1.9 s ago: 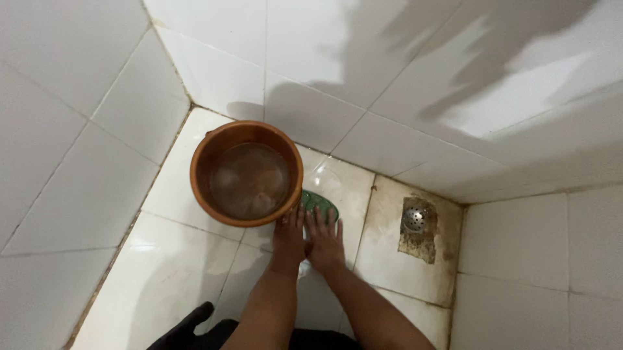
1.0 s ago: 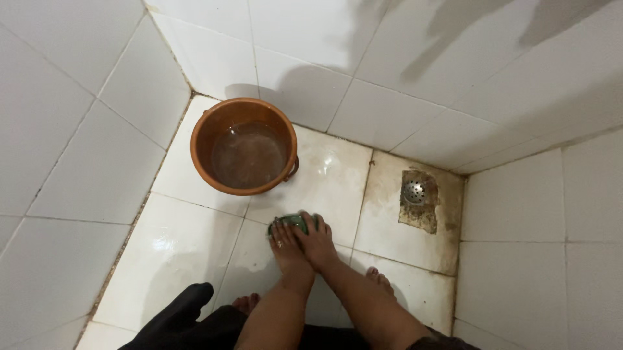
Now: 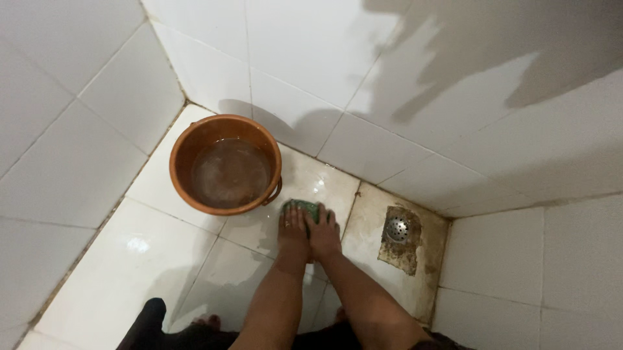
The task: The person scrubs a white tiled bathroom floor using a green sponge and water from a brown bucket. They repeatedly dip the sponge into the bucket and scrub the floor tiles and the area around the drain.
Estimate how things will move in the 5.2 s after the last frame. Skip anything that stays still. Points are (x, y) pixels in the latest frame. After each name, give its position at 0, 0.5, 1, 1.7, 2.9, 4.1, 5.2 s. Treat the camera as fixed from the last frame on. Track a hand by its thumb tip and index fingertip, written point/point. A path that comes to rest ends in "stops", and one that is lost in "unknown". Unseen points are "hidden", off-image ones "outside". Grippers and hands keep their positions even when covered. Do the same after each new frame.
green oval scrub brush: (306, 211) (298, 229) (308, 212) (301, 240) (306, 193) (319, 199) (319, 229)
left hand: (310, 261)/(301, 209) (308, 276)/(294, 224) (311, 246)/(303, 202) (298, 296)/(299, 233) (302, 242)/(304, 187) (306, 250)/(322, 196) (314, 272)/(323, 227)
right hand: (306, 249)/(306, 211) (303, 261)/(299, 228) (307, 229)/(304, 202) (299, 257)/(300, 239) (306, 212)/(304, 187) (310, 222)/(324, 200) (316, 260)/(327, 231)

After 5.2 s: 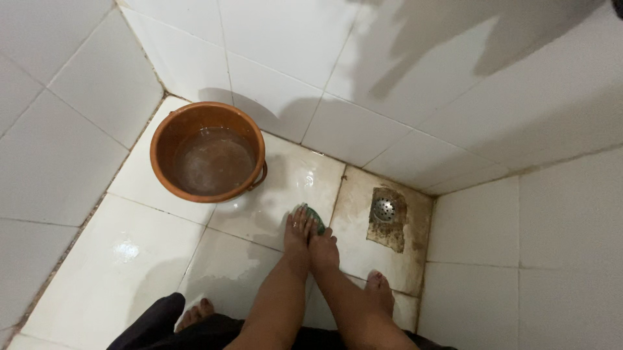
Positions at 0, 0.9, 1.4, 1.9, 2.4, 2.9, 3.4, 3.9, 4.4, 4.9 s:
green oval scrub brush: (311, 221) (291, 202) (296, 205) (294, 168) (283, 205) (274, 219) (286, 181) (281, 199) (287, 209) (286, 164)
left hand: (306, 262)/(315, 218) (294, 240)/(292, 204) (297, 250)/(292, 206) (291, 210)/(280, 170) (287, 250)/(276, 199) (281, 253)/(266, 214) (285, 211)/(275, 173) (288, 245)/(280, 195) (287, 252)/(284, 201) (293, 200)/(280, 168)
right hand: (308, 250)/(319, 223) (297, 226)/(292, 198) (292, 232)/(294, 205) (286, 184)/(282, 160) (282, 233)/(279, 198) (267, 246)/(268, 210) (279, 201)/(280, 173) (278, 222)/(281, 193) (281, 233)/(289, 203) (287, 182)/(292, 158)

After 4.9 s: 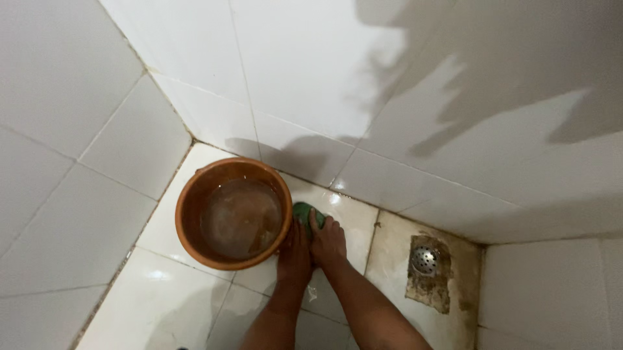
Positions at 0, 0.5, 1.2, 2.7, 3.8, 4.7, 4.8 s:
green oval scrub brush: (309, 217) (296, 191) (341, 209) (290, 183) (323, 251) (310, 240) (315, 260)
left hand: (316, 258)/(302, 222) (308, 286)/(289, 249) (307, 272)/(304, 238) (303, 255)/(303, 243) (332, 282)/(327, 244) (340, 270)/(314, 241) (345, 290)/(312, 261)
right hand: (310, 236)/(314, 210) (296, 211)/(298, 184) (331, 225)/(344, 199) (293, 211)/(296, 184) (315, 289)/(323, 250) (312, 273)/(310, 240) (312, 288)/(312, 259)

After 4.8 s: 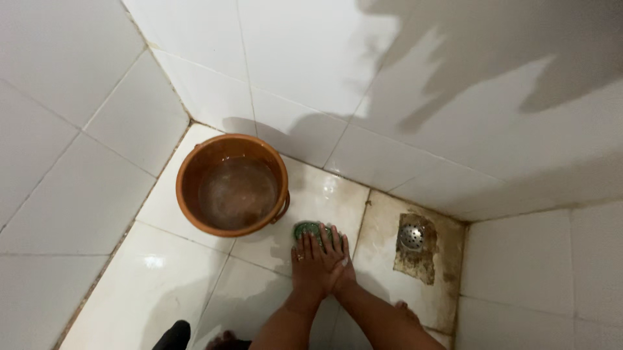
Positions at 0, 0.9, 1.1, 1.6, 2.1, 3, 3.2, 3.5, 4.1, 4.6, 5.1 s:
green oval scrub brush: (314, 234) (319, 188) (318, 189) (320, 216) (312, 186) (306, 215) (305, 190) (313, 214) (312, 226) (312, 226) (319, 208)
left hand: (343, 261)/(312, 235) (336, 210)/(326, 186) (336, 206)/(337, 185) (345, 242)/(318, 209) (314, 205)/(298, 195) (303, 208)/(287, 202) (311, 213)/(292, 201) (300, 218)/(295, 213) (301, 222)/(300, 217) (290, 221)/(294, 223) (290, 229)/(282, 213)
right hand: (311, 260)/(312, 234) (310, 221)/(310, 188) (312, 224)/(315, 198) (314, 247)/(315, 221) (309, 206)/(311, 172) (304, 241)/(300, 209) (299, 211)/(304, 181) (305, 239)/(303, 205) (305, 255)/(303, 223) (309, 253)/(306, 214) (311, 229)/(316, 199)

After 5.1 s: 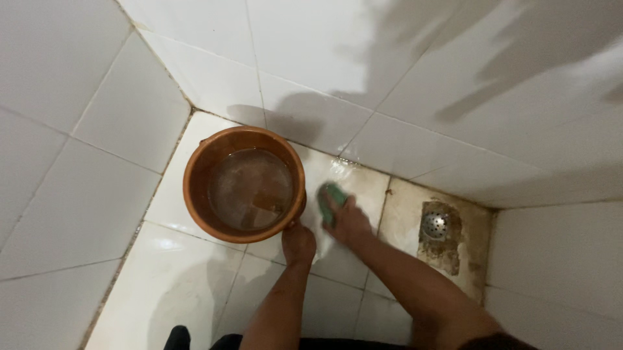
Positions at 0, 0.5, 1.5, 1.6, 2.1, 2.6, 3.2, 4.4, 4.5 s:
green oval scrub brush: (331, 202) (324, 191) (302, 154) (302, 150) (347, 173) (346, 229) (362, 254) stops
left hand: (302, 227)/(292, 210) (301, 232)/(300, 227) (311, 234)/(307, 223) (313, 236)/(304, 217) (313, 235)/(304, 215) (342, 203)/(329, 202) (385, 191)/(394, 195) (341, 193)/(344, 207) (361, 194)/(367, 204)
right hand: (324, 227)/(328, 194) (317, 212)/(323, 184) (303, 183)/(304, 164) (301, 177)/(298, 155) (334, 193)/(342, 160) (369, 176)/(351, 174) (416, 189)/(364, 189) (363, 213)/(370, 183) (347, 216)/(344, 185)

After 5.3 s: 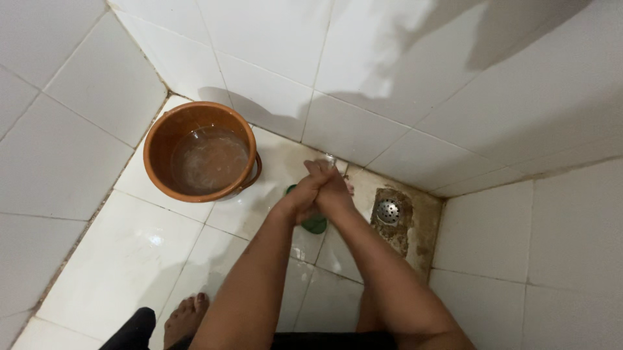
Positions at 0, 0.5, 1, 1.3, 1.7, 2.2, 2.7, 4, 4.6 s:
green oval scrub brush: (308, 211) (300, 208) (293, 174) (288, 174) (296, 241) (294, 187) (285, 195) (300, 184) (290, 162)
left hand: (331, 170)/(341, 173) (325, 229)/(305, 200) (312, 198)/(292, 172) (311, 197)/(287, 169) (316, 265)/(295, 230) (309, 214)/(295, 184) (310, 221)/(288, 195) (291, 197)/(271, 187) (285, 175)/(265, 166)
right hand: (315, 182)/(308, 163) (292, 246)/(306, 213) (288, 217)/(301, 182) (288, 217)/(295, 180) (285, 279)/(300, 244) (287, 233)/(301, 196) (291, 237)/(293, 203) (316, 189)/(336, 175) (292, 178)/(307, 153)

